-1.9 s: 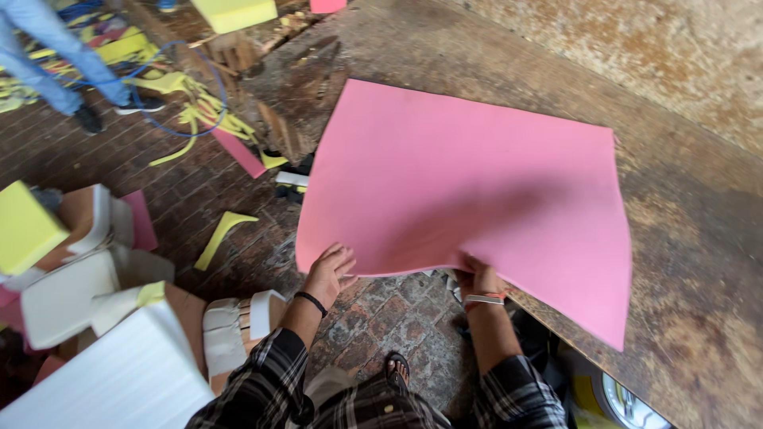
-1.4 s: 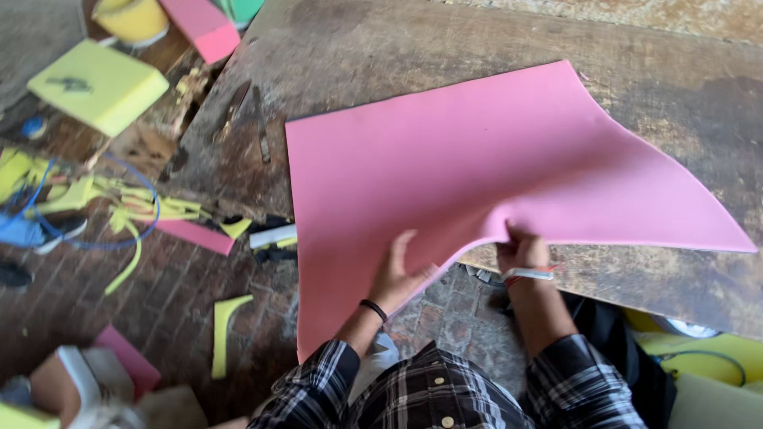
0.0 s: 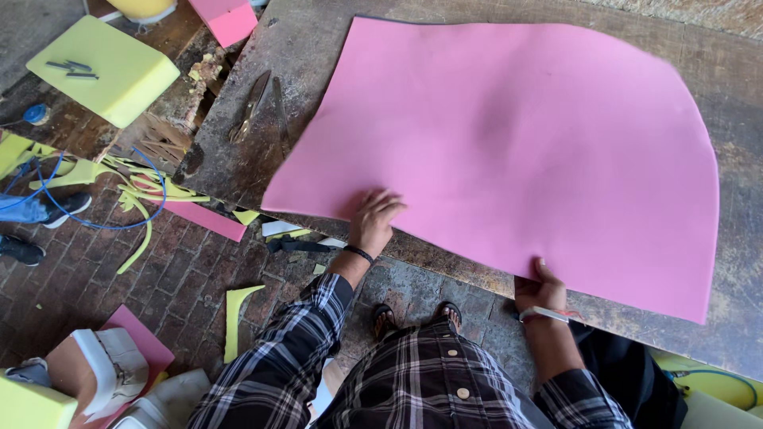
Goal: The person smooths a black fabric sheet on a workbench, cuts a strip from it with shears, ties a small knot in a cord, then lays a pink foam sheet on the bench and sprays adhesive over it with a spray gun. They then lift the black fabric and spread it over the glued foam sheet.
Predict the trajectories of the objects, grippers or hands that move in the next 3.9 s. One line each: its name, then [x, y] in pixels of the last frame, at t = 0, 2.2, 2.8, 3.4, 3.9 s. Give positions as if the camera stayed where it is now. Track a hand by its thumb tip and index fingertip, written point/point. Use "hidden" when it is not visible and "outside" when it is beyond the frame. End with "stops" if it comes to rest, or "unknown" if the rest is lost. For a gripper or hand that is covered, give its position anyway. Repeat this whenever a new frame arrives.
large pink foam sheet: [507, 155] [483, 166] stops
left hand: [387, 209]/[406, 204] [405, 259]/[399, 218] [397, 269]/[398, 222] [395, 260]/[397, 231] [378, 246]/[372, 233]
right hand: [541, 255]/[545, 247] outside [492, 306]/[506, 256] [505, 291]/[506, 284] [472, 248]/[473, 247]

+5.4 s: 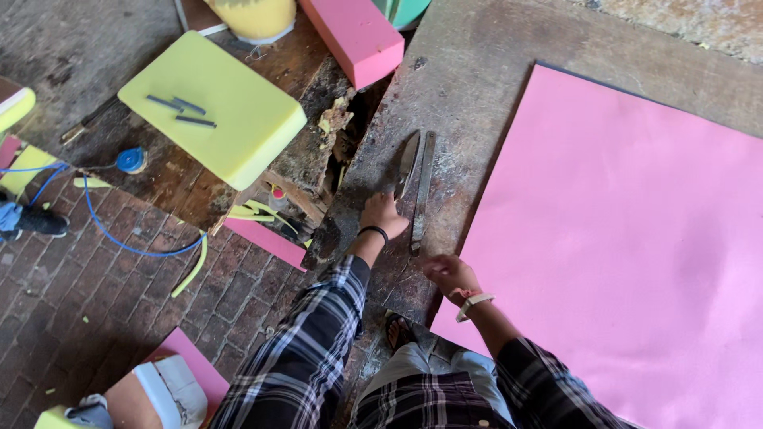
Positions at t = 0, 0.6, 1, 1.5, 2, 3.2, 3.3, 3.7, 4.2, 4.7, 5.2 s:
large metal shears: [404, 173] [527, 271] [547, 279] [547, 280] [560, 283] [543, 282] [551, 290] [540, 280] [548, 296] [521, 365] [446, 411]
left hand: [399, 217]/[389, 192] [475, 286]/[473, 286] [531, 304]/[529, 284] [508, 243]/[526, 254] [528, 281]/[520, 285] [536, 281]/[544, 282] [548, 280]/[567, 291] [539, 267]/[537, 269] [437, 272]/[426, 260] [437, 316]/[436, 313] [445, 322]/[447, 326]
right hand: [422, 270]/[423, 260] [500, 291]/[495, 282] [519, 309]/[536, 291] [551, 330]/[558, 302] [541, 327]/[574, 330] [547, 315]/[568, 307] [545, 315]/[566, 311] [541, 315]/[564, 315] [534, 330]/[540, 337] [518, 395]/[512, 402] outside

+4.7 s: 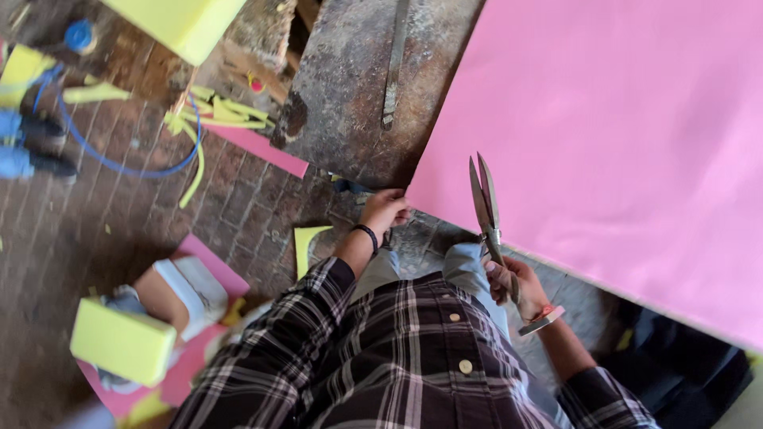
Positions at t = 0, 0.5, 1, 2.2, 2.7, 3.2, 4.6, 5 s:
large metal shears: [492, 232] [421, 280] [401, 239] [402, 230] [407, 217] [446, 246] [385, 53] [388, 62]
small pink foam scrap: hidden hidden hidden hidden hidden [401, 196] hidden [329, 132]
left hand: [413, 194]/[414, 193] [421, 198]/[424, 203] [412, 203]/[417, 201] [392, 197]/[397, 198] [397, 197]/[401, 198] [411, 181]/[417, 183] [292, 167]/[298, 180] [312, 106]/[308, 99]
right hand: [490, 263]/[486, 271] [412, 318]/[419, 311] [382, 256]/[380, 263] [388, 250]/[386, 268] [396, 231]/[394, 251] [432, 274]/[433, 289] [372, 80]/[377, 91] [344, 124]/[358, 113]

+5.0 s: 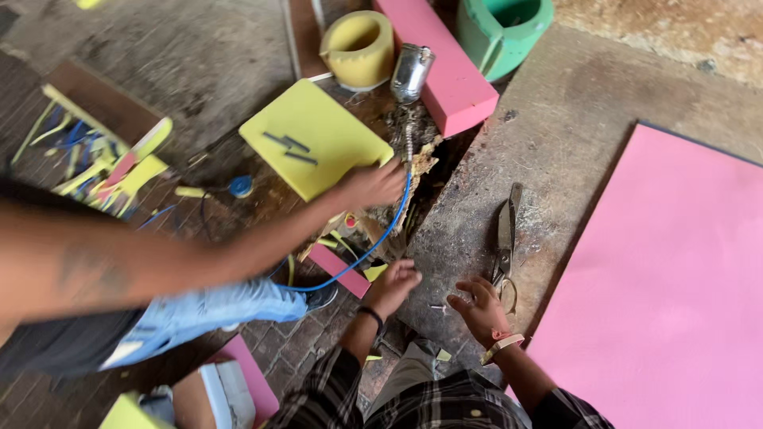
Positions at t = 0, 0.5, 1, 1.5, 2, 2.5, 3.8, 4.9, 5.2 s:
metal spray gun with cup: [410, 89] [409, 99] [449, 116] outside outside outside outside outside outside
blue air hose: [370, 250] [370, 250] [385, 283] [530, 358] [526, 391] [536, 375] outside outside outside
left hand: [419, 274]/[412, 262] [426, 160]/[411, 160] [437, 212]/[432, 209] [519, 385]/[519, 378] [483, 378]/[463, 374] [472, 372]/[450, 394] outside outside outside
right hand: [449, 298]/[459, 287] [429, 257]/[436, 249] [436, 221]/[460, 200] [666, 297]/[684, 287] [714, 288]/[720, 281] outside outside outside outside

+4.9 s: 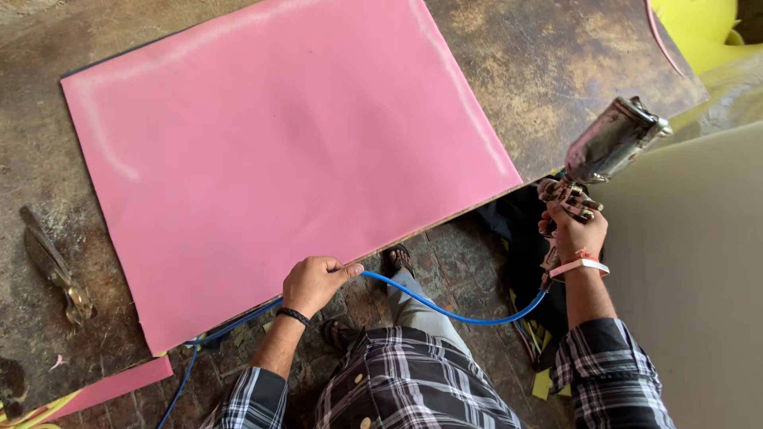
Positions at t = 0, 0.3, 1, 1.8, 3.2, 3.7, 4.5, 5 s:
metal spray gun with cup: [590, 169] [542, 192] [204, 223] [252, 145] [335, 65] [439, 172] [433, 31] [494, 142]
blue air hose: [399, 288] [369, 319] [229, 367] [247, 311] [277, 264] [347, 286] [321, 240] [397, 258]
left hand: [362, 269]/[342, 283] [329, 298]/[311, 307] [181, 369]/[179, 381] [196, 318]/[191, 329] [229, 269]/[221, 280] [319, 269]/[307, 275] [277, 244]/[272, 253] [364, 237]/[356, 243]
right hand: [554, 201]/[556, 201] [511, 230]/[512, 229] [235, 272]/[235, 261] [268, 201]/[267, 181] [326, 126]/[330, 94] [427, 219]/[433, 220] [410, 91]/[414, 77] [482, 192]/[485, 190]

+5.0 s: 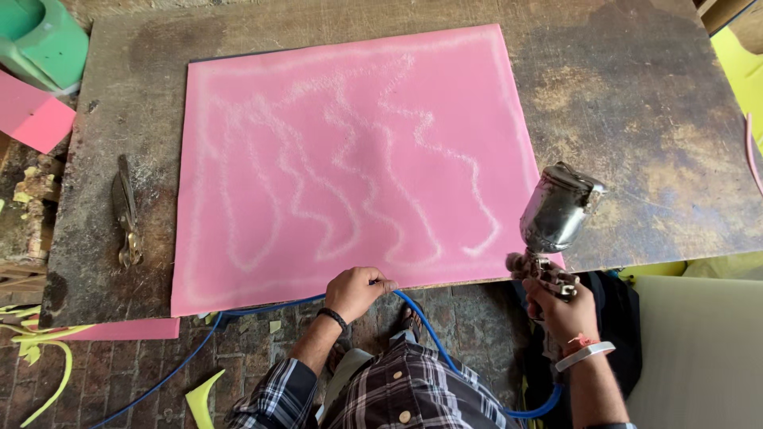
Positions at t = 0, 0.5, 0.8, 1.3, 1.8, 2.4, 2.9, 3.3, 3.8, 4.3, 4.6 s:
metal spray gun with cup: [551, 235] [557, 117] [596, 142] [595, 226] [604, 95] [569, 246] [442, 216] [306, 191] [261, 127] [270, 91] [159, 129]
blue air hose: [420, 316] [381, 260] [404, 273] [422, 302] [399, 260] [413, 325] [311, 341] [222, 341] [190, 311] [174, 280] [122, 323]
left hand: [394, 285]/[384, 287] [339, 253]/[330, 256] [368, 260]/[359, 263] [397, 272]/[385, 275] [360, 254]/[350, 259] [386, 290]/[375, 289] [274, 316]/[264, 314] [168, 327]/[166, 326] [138, 311]/[138, 313] [130, 275]/[129, 279] [64, 312]/[63, 326]
right hand: [525, 280]/[528, 279] [516, 164]/[532, 143] [551, 186]/[564, 173] [559, 260]/[560, 258] [557, 142]/[580, 121] [536, 286]/[535, 270] [419, 264]/[421, 256] [289, 250]/[296, 233] [247, 184]/[254, 163] [257, 147]/[267, 130] [163, 178]/[165, 157]

